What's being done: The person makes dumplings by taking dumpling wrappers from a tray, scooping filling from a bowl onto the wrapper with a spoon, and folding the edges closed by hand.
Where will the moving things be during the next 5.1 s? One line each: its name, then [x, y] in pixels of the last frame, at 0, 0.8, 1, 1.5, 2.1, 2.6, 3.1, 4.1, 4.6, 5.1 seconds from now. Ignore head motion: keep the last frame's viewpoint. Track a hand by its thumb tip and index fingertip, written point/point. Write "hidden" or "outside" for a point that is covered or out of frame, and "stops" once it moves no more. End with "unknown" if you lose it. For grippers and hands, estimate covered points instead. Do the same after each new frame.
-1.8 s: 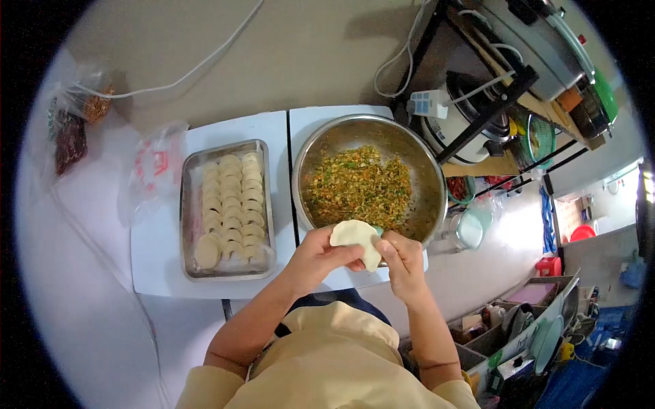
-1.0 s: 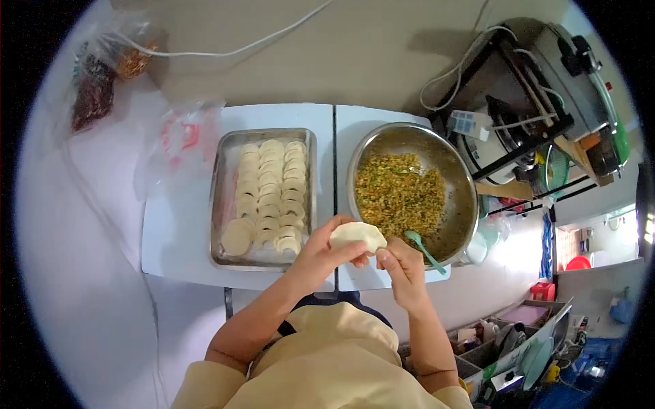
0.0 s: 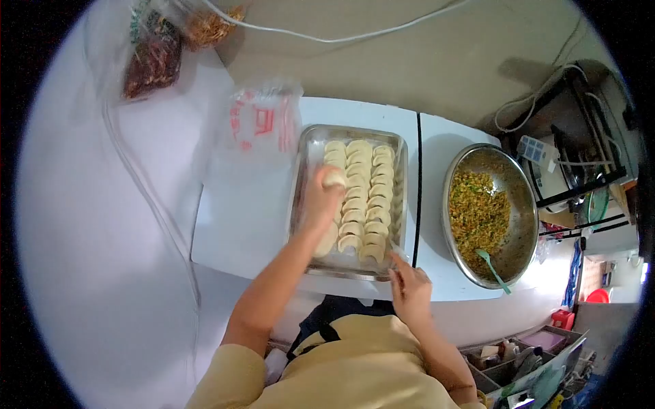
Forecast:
folded dumpling: [335, 180] [328, 161] [326, 157] [323, 146] [322, 143] [280, 134] [320, 146] [324, 141] [322, 141] [318, 148]
left hand: [341, 189]/[342, 176] [317, 147]/[315, 144] [317, 143]/[315, 144] [306, 182]/[306, 178] [321, 150]/[315, 139] [282, 131]/[278, 129] [325, 149]/[312, 143] [322, 141]/[320, 132] [318, 158]/[322, 149] [318, 201]/[315, 195]
right hand: [393, 273]/[394, 253] [435, 290]/[435, 276] [435, 288]/[433, 276] [450, 290]/[445, 282] [446, 294]/[439, 285] [427, 284]/[421, 281] [415, 276]/[408, 272] [425, 284]/[420, 276] [422, 287]/[417, 278] [437, 294]/[431, 287]

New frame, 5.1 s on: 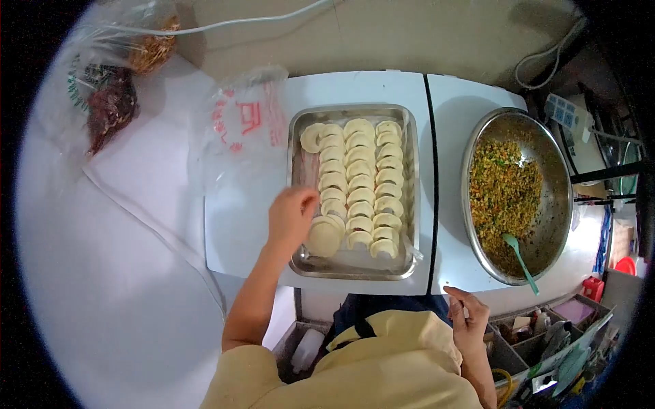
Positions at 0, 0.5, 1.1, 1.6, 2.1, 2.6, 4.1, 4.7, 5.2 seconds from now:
dumpling wrapper: [323, 238] [327, 236] [353, 258] [465, 259] [457, 252] [459, 241] [509, 226] [502, 240] [492, 237]
mint green spoon: [522, 262] [522, 262] [522, 264] [523, 253] [509, 258] [514, 266] [524, 266] [546, 270] [526, 269]
left hand: [313, 201]/[311, 195] [325, 239]/[316, 228] [338, 261]/[349, 248] [476, 257]/[480, 240] [466, 252]/[470, 236] [465, 238]/[470, 224] [521, 224]/[524, 215] [519, 247]/[521, 230] [503, 230]/[509, 223]
right hand: [453, 300]/[447, 291] [487, 308]/[480, 300] [530, 288]/[534, 269] [537, 264]/[535, 257] [522, 271]/[519, 263] [536, 275]/[526, 269] [522, 312]/[533, 295] [559, 280]/[555, 276] [551, 273]/[540, 274]

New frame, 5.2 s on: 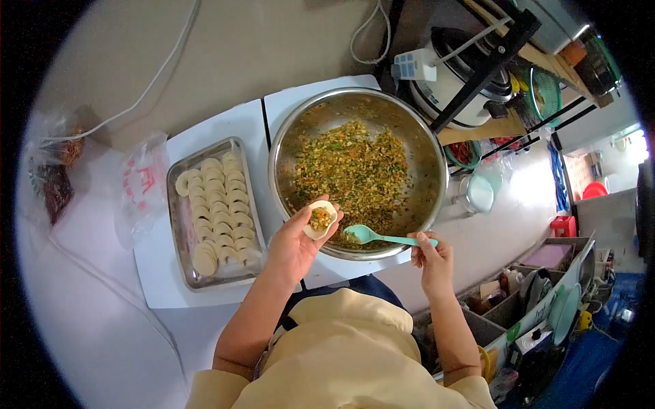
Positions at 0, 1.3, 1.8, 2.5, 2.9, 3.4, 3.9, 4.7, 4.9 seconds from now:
dumpling wrapper: [319, 219] [347, 227] [377, 241] [379, 246] [380, 249] [376, 244] [383, 239] [378, 231] [384, 235]
mint green spoon: [389, 238] [384, 235] hidden hidden [380, 224] stops
left hand: [307, 208]/[326, 199] [338, 213]/[355, 207] [364, 225]/[388, 216] [381, 274]/[390, 219] [385, 271]/[394, 226] [383, 261]/[392, 228] [386, 253]/[394, 217] [368, 232]/[381, 212] [373, 237]/[389, 215]
right hand: [420, 234]/[410, 238] [391, 255]/[392, 246] [377, 268]/[373, 263] [383, 266]/[397, 243] [387, 263]/[391, 245] [383, 261]/[384, 248] [391, 251]/[401, 231] [394, 238]/[407, 221] [392, 244]/[402, 226]

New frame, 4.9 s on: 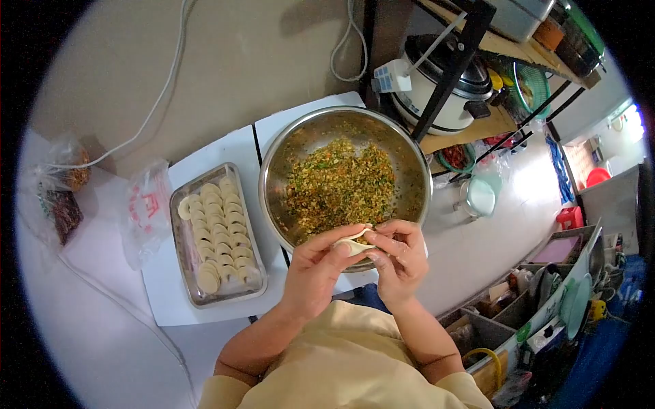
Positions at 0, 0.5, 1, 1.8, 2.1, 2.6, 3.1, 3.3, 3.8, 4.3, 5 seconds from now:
left hand: [344, 246]/[359, 225] [349, 244]/[362, 232] [351, 239]/[362, 226] [359, 247]/[358, 237] [361, 248]/[358, 239] [361, 254]/[356, 246] [370, 261]/[360, 223] [371, 261]/[362, 222] [369, 260]/[357, 210] [370, 253]/[373, 240] [363, 252]/[368, 244]
right hand: [365, 252]/[371, 234] [374, 241]/[379, 227] [383, 236]/[383, 230] [381, 243]/[380, 241] [377, 247]/[378, 237] [373, 251]/[374, 241] [371, 252]/[371, 244] [373, 250]/[372, 239] [372, 250]/[367, 243] [368, 238]/[366, 232] [364, 236]/[362, 231]

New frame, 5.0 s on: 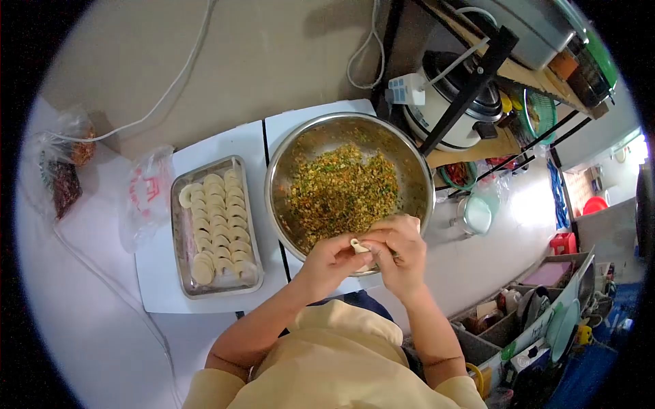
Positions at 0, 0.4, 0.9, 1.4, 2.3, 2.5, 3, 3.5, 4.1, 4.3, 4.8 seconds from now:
dumpling wrapper: [360, 248] [365, 256] [365, 263] [361, 269] [355, 257] [353, 253] [326, 252] [283, 263] [246, 269] [223, 261] [182, 212]
left hand: [365, 258]/[371, 251] [371, 261]/[375, 258] [372, 266]/[377, 263] [368, 268]/[373, 267] [366, 265]/[371, 245] [356, 262]/[360, 248] [322, 261]/[331, 255] [271, 272]/[279, 260] [248, 279]/[246, 258] [231, 267]/[229, 253] [179, 218]/[174, 215]
right hand: [370, 242]/[367, 237] [370, 244]/[368, 237] [371, 251]/[369, 242] [363, 251]/[357, 247] [369, 246]/[355, 235] [371, 241]/[363, 238] [342, 261]/[349, 272] [294, 274]/[301, 281] [242, 274]/[237, 263] [230, 279]/[217, 261] [276, 291]/[271, 275]

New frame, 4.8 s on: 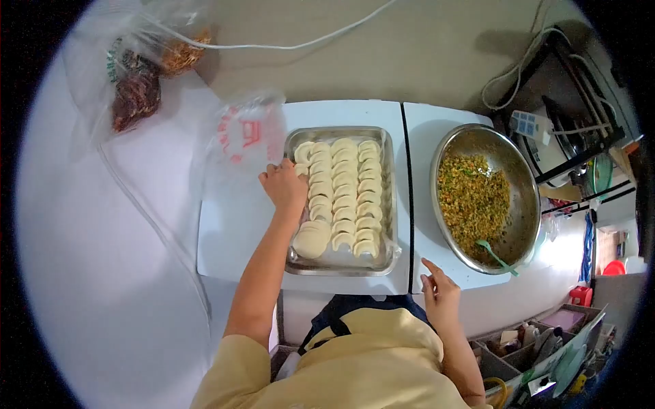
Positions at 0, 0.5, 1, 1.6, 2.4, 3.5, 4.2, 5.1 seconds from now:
dumpling wrapper: [309, 243] [309, 243] [309, 243] [315, 241] [357, 238] [458, 235] [485, 226] [470, 230]
left hand: [298, 176]/[292, 170] [303, 172]/[296, 166] [312, 240]/[307, 230] [312, 240]/[308, 234] [344, 230]/[348, 220] [458, 223]/[461, 215] [481, 211]/[492, 209] [472, 221]/[475, 213]
right hand: [424, 279]/[425, 261] [439, 281]/[436, 269] [461, 276]/[456, 269] [496, 273]/[490, 265] [501, 278]/[503, 259] [518, 260]/[507, 262] [516, 277]/[519, 261] [514, 256]/[513, 252]

